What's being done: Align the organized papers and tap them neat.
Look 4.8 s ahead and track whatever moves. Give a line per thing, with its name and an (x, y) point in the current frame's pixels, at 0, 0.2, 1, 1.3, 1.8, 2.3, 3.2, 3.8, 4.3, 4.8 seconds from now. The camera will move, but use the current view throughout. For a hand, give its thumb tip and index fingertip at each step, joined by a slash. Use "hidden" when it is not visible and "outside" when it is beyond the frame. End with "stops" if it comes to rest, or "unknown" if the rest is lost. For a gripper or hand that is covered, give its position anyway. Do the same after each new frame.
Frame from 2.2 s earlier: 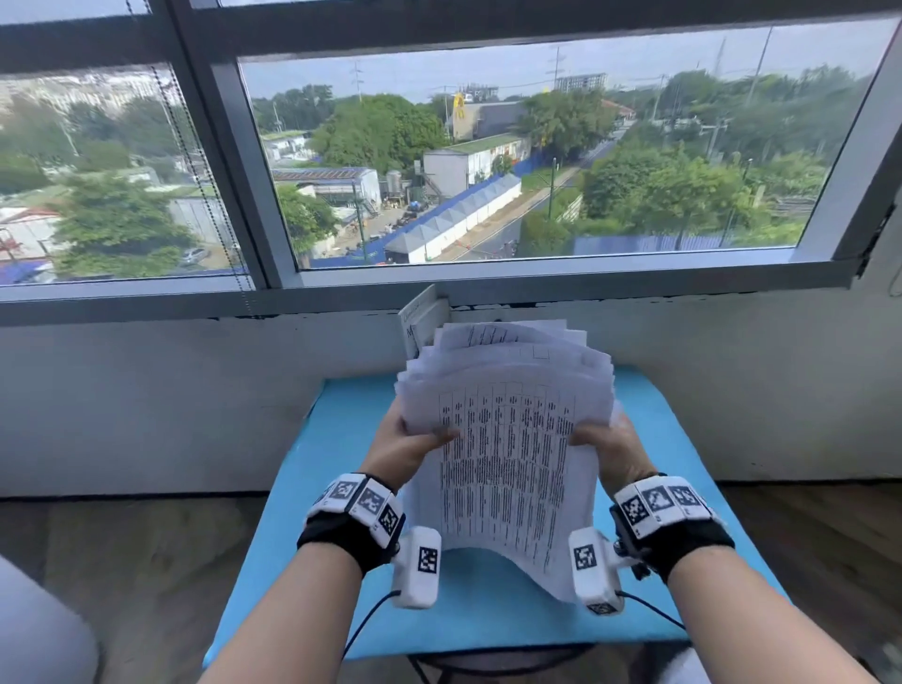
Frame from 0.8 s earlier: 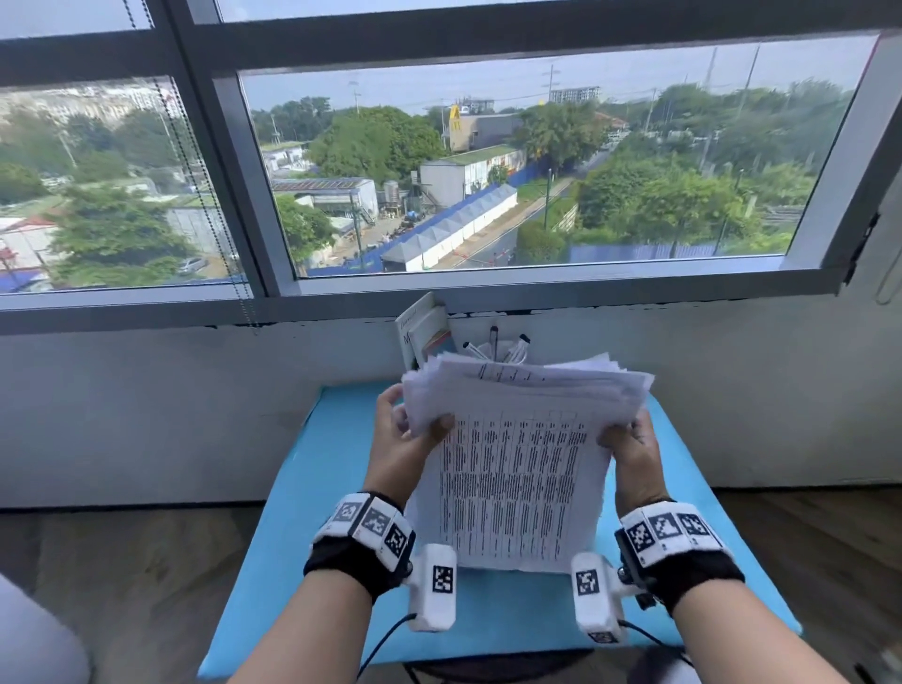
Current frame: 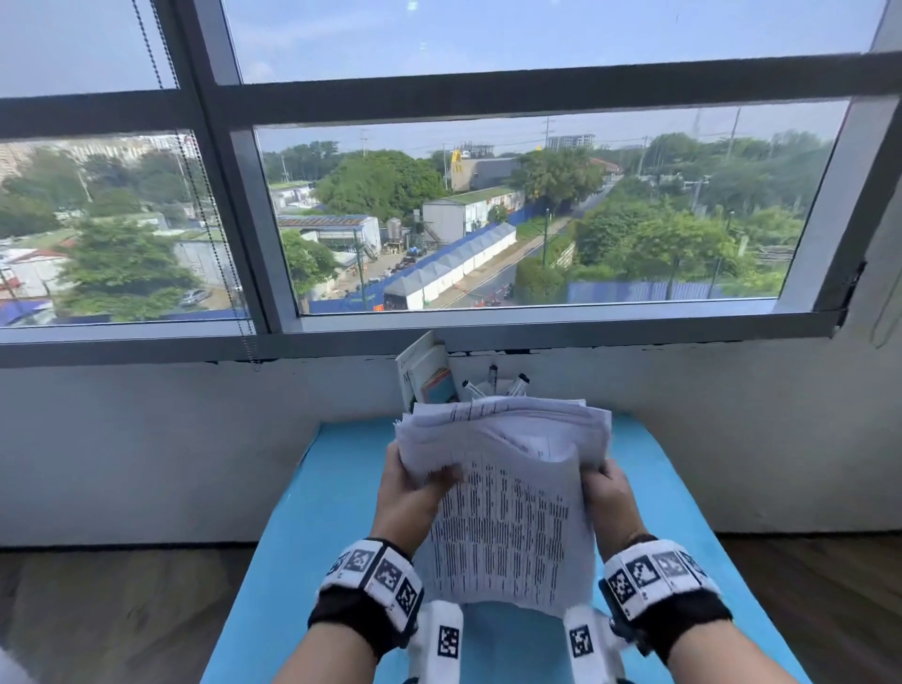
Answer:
stack of printed papers: (507, 505) (509, 519) (506, 530) (509, 515) (511, 502) (510, 524) (507, 500) (489, 458) (529, 473) (502, 556)
left hand: (461, 468)/(431, 439) (460, 472)/(422, 442) (463, 491)/(431, 472) (457, 474)/(422, 440) (456, 447)/(417, 427) (458, 481)/(440, 453) (457, 464)/(430, 444) (422, 430)/(413, 415) (399, 496)/(384, 454) (427, 529)/(403, 492)
right hand: (573, 466)/(556, 455) (627, 442)/(577, 438) (578, 513)/(560, 479) (583, 491)/(574, 451) (585, 470)/(582, 435) (573, 487)/(571, 458) (568, 477)/(573, 455) (567, 532)/(581, 499) (617, 490)/(611, 463) (589, 536)/(589, 493)

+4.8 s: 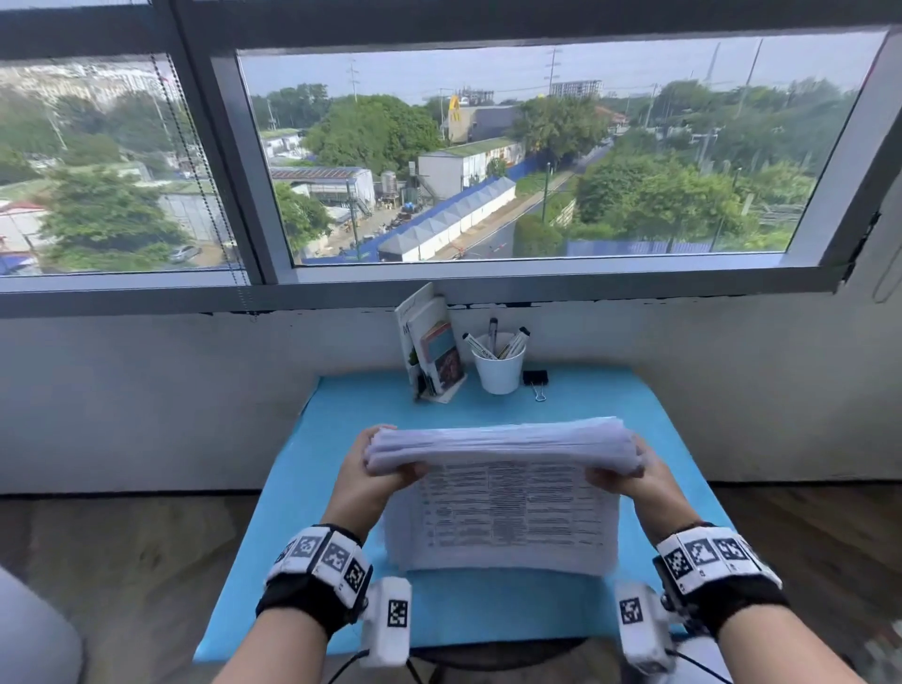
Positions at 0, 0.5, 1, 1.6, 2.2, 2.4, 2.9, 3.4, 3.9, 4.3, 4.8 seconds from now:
stack of printed papers: (503, 496) (505, 486) (506, 489) (510, 452) (512, 491) (508, 495) (509, 500) (515, 478) (513, 483) (515, 493) (518, 475)
left hand: (430, 471)/(405, 437) (434, 475)/(400, 439) (441, 480)/(417, 445) (427, 411)/(395, 410) (449, 485)/(419, 457) (443, 495)/(415, 461) (438, 496)/(412, 463) (446, 465)/(427, 441) (436, 467)/(395, 424) (432, 464)/(396, 432) (435, 468)/(408, 441)
right hand: (588, 478)/(589, 438) (596, 476)/(589, 440) (597, 484)/(582, 443) (591, 438)/(610, 420) (609, 494)/(598, 454) (601, 498)/(585, 464) (614, 493)/(599, 451) (605, 477)/(591, 449) (616, 476)/(605, 432) (614, 469)/(608, 431) (599, 464)/(609, 431)

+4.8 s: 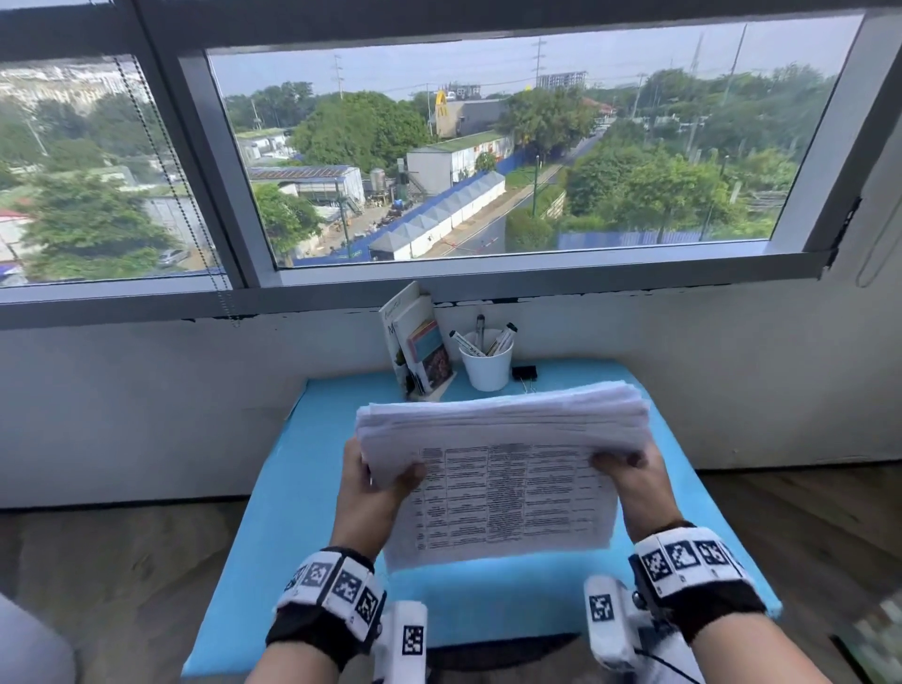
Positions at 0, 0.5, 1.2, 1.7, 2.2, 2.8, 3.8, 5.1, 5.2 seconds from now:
stack of printed papers: (503, 475) (501, 516) (504, 469) (501, 481) (505, 490) (521, 465) (493, 462) (492, 479) (490, 478)
left hand: (419, 471)/(392, 444) (424, 499)/(398, 468) (419, 459)/(388, 450) (422, 487)/(392, 457) (425, 464)/(414, 451) (463, 418)/(426, 393) (438, 403)/(380, 360) (428, 436)/(416, 379) (428, 435)/(411, 384)
right hand: (584, 461)/(594, 427) (587, 493)/(584, 454) (582, 462)/(598, 427) (580, 487)/(589, 451) (624, 463)/(670, 394) (574, 447)/(577, 419) (552, 414)/(567, 388) (555, 427)/(552, 378) (554, 428)/(552, 380)

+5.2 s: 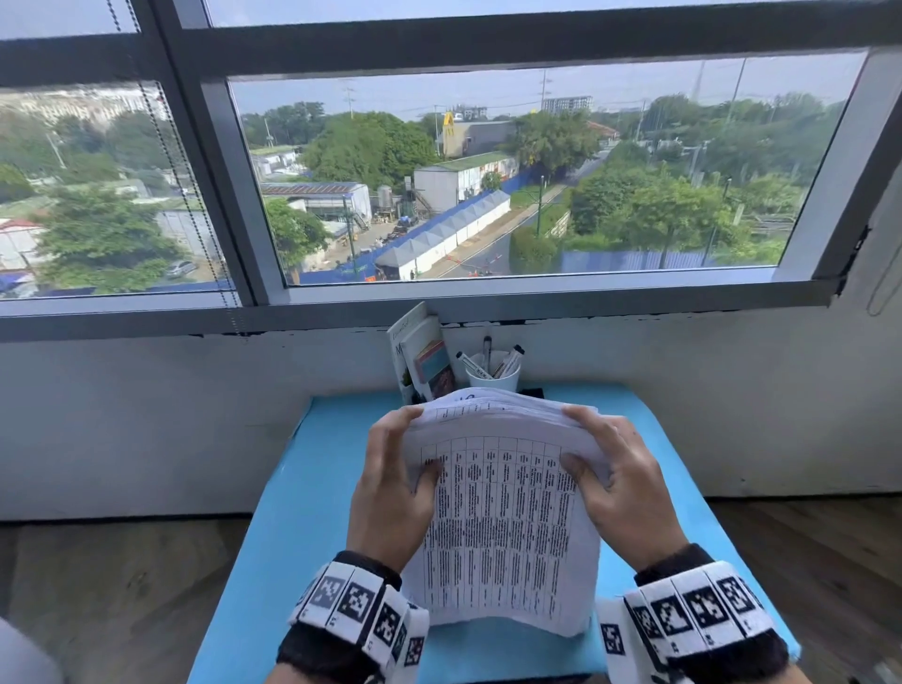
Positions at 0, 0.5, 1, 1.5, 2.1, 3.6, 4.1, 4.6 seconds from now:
stack of printed papers: (500, 511) (501, 513) (502, 514) (501, 515) (504, 497) (508, 481) (507, 499) (520, 488)
left hand: (437, 463)/(421, 412) (441, 470)/(411, 419) (435, 477)/(417, 441) (432, 469)/(420, 461) (456, 460)/(420, 435) (442, 434)/(434, 401) (447, 444)/(433, 415) (454, 441)/(434, 433)
right hand: (565, 459)/(564, 410) (569, 461)/(570, 411) (568, 460)/(570, 413) (563, 478)/(581, 419) (563, 475)/(561, 441) (576, 431)/(572, 374) (586, 450)/(570, 401) (593, 435)/(593, 401)

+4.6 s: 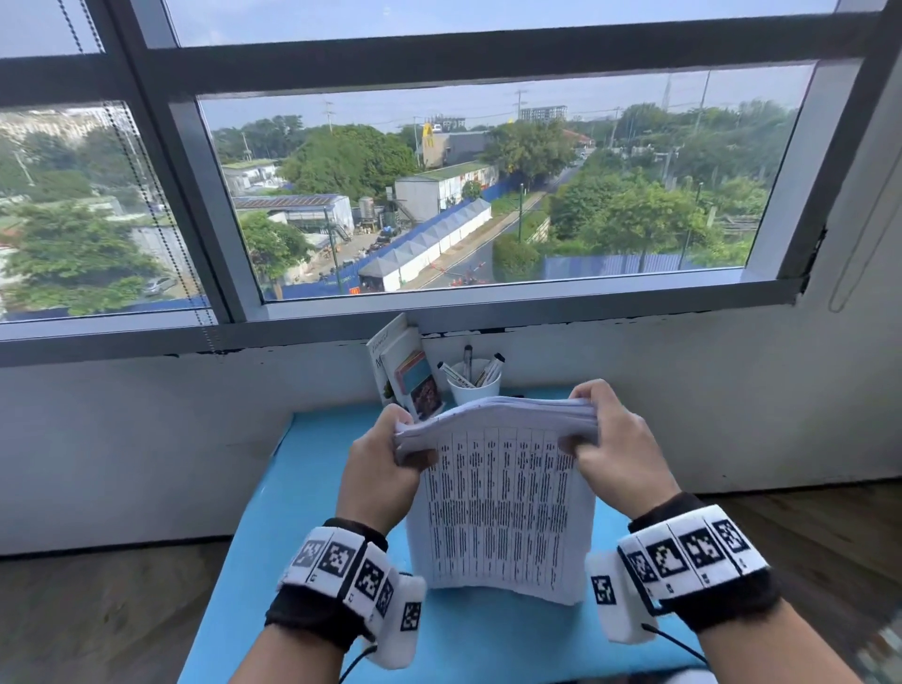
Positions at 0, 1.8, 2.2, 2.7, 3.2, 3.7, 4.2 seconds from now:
stack of printed papers: (499, 498) (482, 545) (481, 515) (489, 534) (490, 544) (480, 528) (488, 559)
left hand: (432, 453)/(411, 447) (396, 552)/(392, 527) (408, 528)/(383, 499) (432, 559)/(409, 511) (419, 563)/(396, 520) (404, 525)/(387, 499) (400, 540)/(381, 501)
right hand: (569, 441)/(568, 407) (562, 542)/(555, 490) (560, 522)/(568, 484) (570, 528)/(566, 485) (584, 536)/(571, 493) (557, 520)/(563, 485) (575, 525)/(573, 486)

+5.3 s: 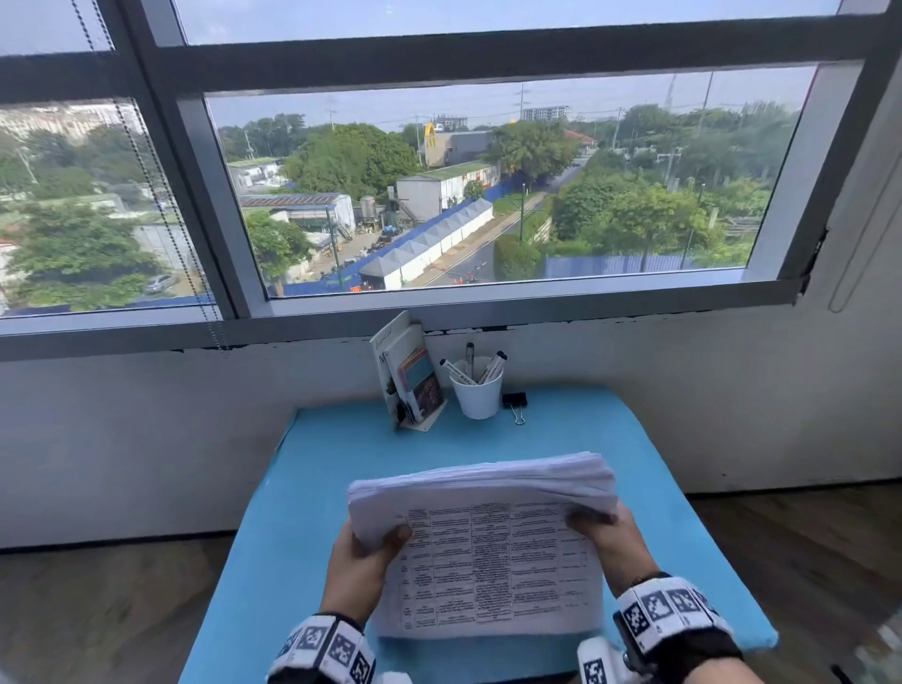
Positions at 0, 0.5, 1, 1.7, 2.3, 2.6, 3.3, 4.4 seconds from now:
stack of printed papers: (486, 549) (486, 510) (497, 520) (492, 501) (489, 499) (486, 491) (488, 505) (493, 546)
left hand: (413, 533)/(397, 513) (495, 453)/(472, 447) (415, 446)/(394, 438) (434, 447)/(417, 423) (419, 446)/(403, 432) (415, 432)/(405, 432) (417, 422)/(403, 417) (444, 496)/(428, 495)
right hand: (565, 519)/(560, 491) (519, 481)/(515, 452) (542, 490)/(551, 481) (540, 484)/(555, 433) (545, 473)/(548, 450) (543, 464)/(543, 436) (559, 450)/(552, 425) (508, 491)/(520, 496)

